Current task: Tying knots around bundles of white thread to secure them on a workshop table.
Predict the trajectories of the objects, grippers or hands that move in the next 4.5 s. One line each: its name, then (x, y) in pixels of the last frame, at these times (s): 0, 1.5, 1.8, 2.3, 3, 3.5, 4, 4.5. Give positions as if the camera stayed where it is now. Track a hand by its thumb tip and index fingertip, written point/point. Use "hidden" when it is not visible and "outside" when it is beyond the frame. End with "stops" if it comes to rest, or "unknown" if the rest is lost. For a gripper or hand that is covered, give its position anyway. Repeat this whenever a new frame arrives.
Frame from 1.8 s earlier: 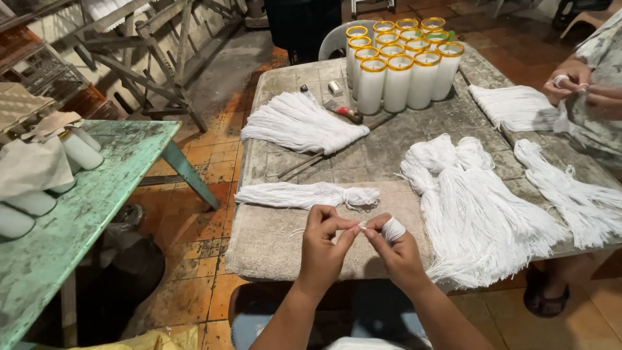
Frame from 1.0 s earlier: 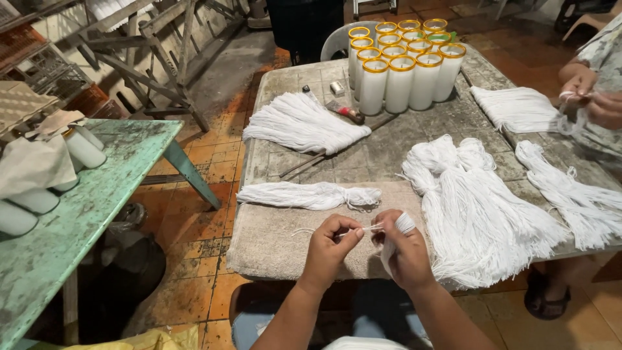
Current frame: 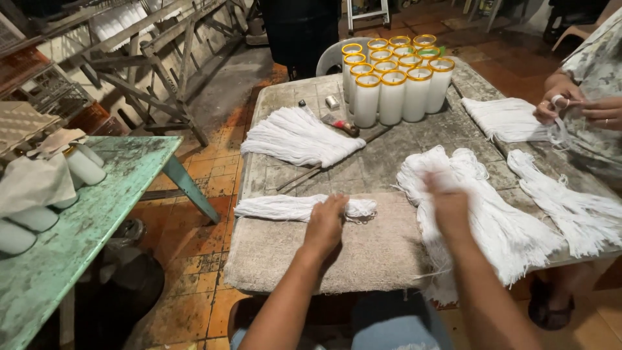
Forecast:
thin hank of knotted white threads: (439, 187) (421, 219) (444, 217) (480, 213) (451, 233) (465, 238) (473, 241) (437, 236)
left hand: (345, 217)/(348, 203) (334, 225)/(342, 195) (332, 226)/(343, 195) (411, 203)/(414, 184) (402, 200)/(410, 205) (394, 203)/(398, 205) (402, 213)/(410, 199) (307, 234)/(308, 242)
right hand: (443, 193)/(438, 196) (400, 181)/(402, 184) (440, 175)/(437, 178) (469, 177)/(458, 185) (453, 199)/(444, 203) (475, 200)/(471, 204) (478, 249)/(464, 250) (426, 224)/(427, 235)

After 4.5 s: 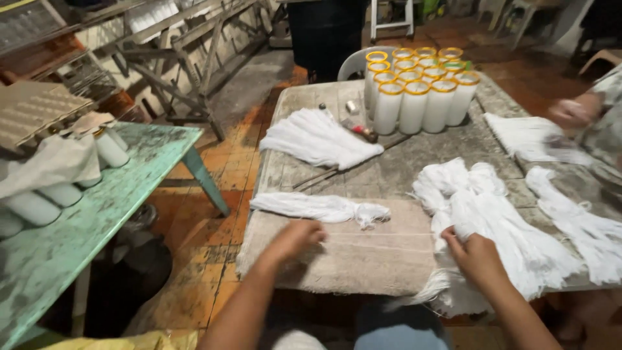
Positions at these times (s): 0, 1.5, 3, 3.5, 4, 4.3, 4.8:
thin hank of knotted white threads: (455, 248) (468, 259) (401, 260) (375, 292) (396, 249) (401, 247) (397, 260)
left hand: (325, 234)/(325, 241) (292, 238)/(291, 239) (372, 252)/(374, 238) (381, 260)/(379, 264) (364, 246)/(364, 243) (367, 246)/(367, 248) (372, 246)/(372, 246)
right hand: (445, 235)/(445, 246) (457, 229)/(453, 226) (374, 252)/(373, 237) (365, 258)/(355, 260) (374, 247)/(372, 248) (374, 247)/(374, 247) (395, 242)/(387, 237)

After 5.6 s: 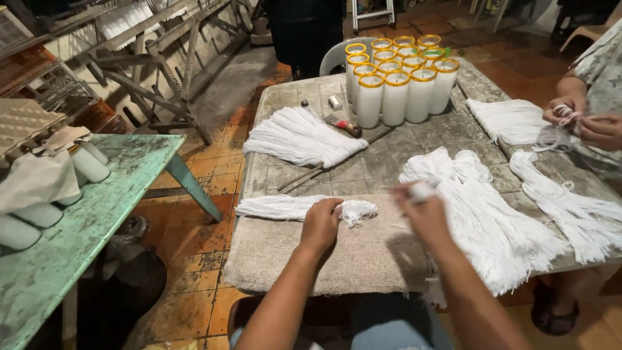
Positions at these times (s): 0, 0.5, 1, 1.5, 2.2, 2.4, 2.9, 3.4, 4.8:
thin hank of knotted white threads: (421, 192) (399, 193) (489, 191) (409, 245) (405, 238) (418, 270) (432, 272) (432, 275) (443, 228)
left hand: (340, 209)/(342, 202) (338, 216)/(340, 203) (347, 211)/(347, 195) (358, 234)/(364, 239) (366, 250)/(362, 252) (338, 247)/(336, 255) (266, 231)/(268, 232) (292, 236)/(291, 239) (264, 237)/(262, 233)
right hand: (397, 202)/(399, 193) (388, 203)/(386, 190) (461, 203)/(461, 197) (388, 234)/(387, 239) (387, 239)/(383, 246) (421, 228)/(421, 221) (453, 222)/(455, 227) (454, 224)/(454, 228) (419, 227)/(421, 226)

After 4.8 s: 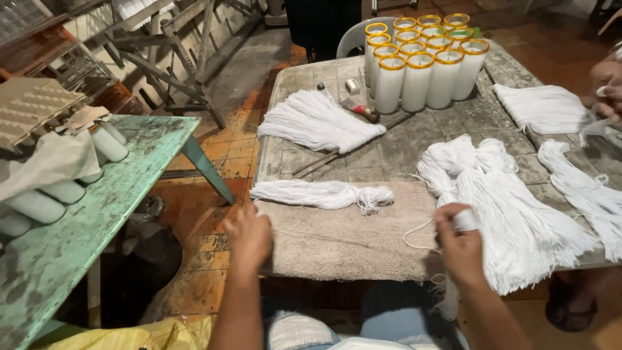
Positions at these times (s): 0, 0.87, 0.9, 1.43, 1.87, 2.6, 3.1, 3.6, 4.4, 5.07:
thin hank of knotted white threads: (464, 224) (401, 277) (399, 286) (433, 241) (437, 243) (527, 256) (403, 193) (492, 204) (452, 236) (461, 246)
left hand: (278, 224)/(276, 221) (407, 253)/(410, 251) (407, 255)/(409, 252) (397, 242)/(397, 240) (399, 241)/(396, 241) (370, 228)/(371, 233) (377, 203)/(373, 201) (365, 187)/(367, 184) (350, 237)/(355, 245) (297, 232)/(297, 232)
right hand: (437, 222)/(440, 220) (398, 249)/(380, 254) (396, 248)/(380, 249) (407, 235)/(404, 238) (404, 238)/(406, 242) (573, 224)/(588, 244) (383, 203)/(378, 187) (504, 180)/(495, 160) (435, 225)/(431, 240) (448, 217)/(448, 224)

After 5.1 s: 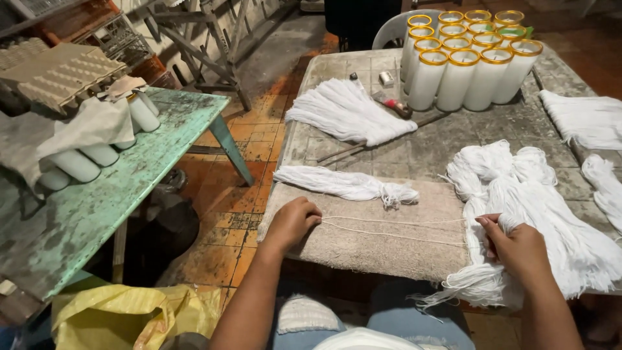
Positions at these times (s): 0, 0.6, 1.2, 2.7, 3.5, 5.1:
thin hank of knotted white threads: (491, 253) (493, 259) (501, 255) (416, 255) (429, 246) (477, 194)
left hand: (321, 217)/(320, 217) (319, 220)/(321, 216) (325, 217)/(323, 218) (397, 246)/(395, 243) (392, 245)/(388, 242) (387, 195)/(388, 190)
right hand: (481, 221)/(478, 229) (488, 217)/(485, 225) (486, 220)/(485, 232) (407, 237)/(400, 235) (400, 241)/(398, 242) (454, 209)/(449, 200)

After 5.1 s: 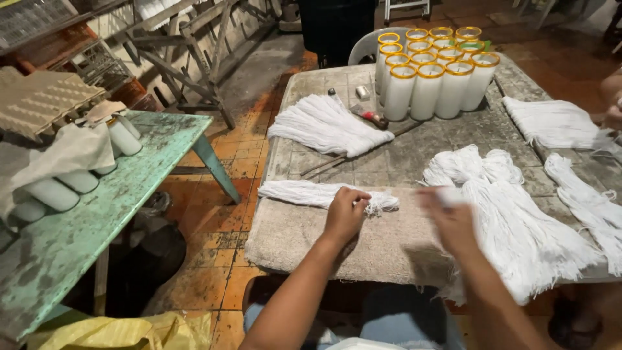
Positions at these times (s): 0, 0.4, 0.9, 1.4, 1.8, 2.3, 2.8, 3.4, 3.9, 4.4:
thin hank of knotted white threads: (450, 197) (395, 197) (447, 225) (573, 232) (463, 245) (494, 244) (494, 247) (524, 264) (448, 249) (429, 249)
left hand: (367, 204)/(368, 199) (367, 204)/(371, 195) (362, 204)/(367, 192) (367, 204)/(377, 196) (383, 230)/(390, 239) (292, 218)/(294, 217) (311, 225)/(309, 226) (320, 241)/(317, 241) (364, 226)/(373, 222) (385, 242)/(382, 243)
right hand: (431, 213)/(425, 205) (381, 207)/(382, 203) (433, 190)/(427, 189) (551, 205)/(574, 198) (454, 222)/(448, 228) (478, 228)/(475, 232) (482, 226)/(480, 234) (530, 237)/(534, 219) (415, 251)/(414, 224) (399, 240)/(416, 211)

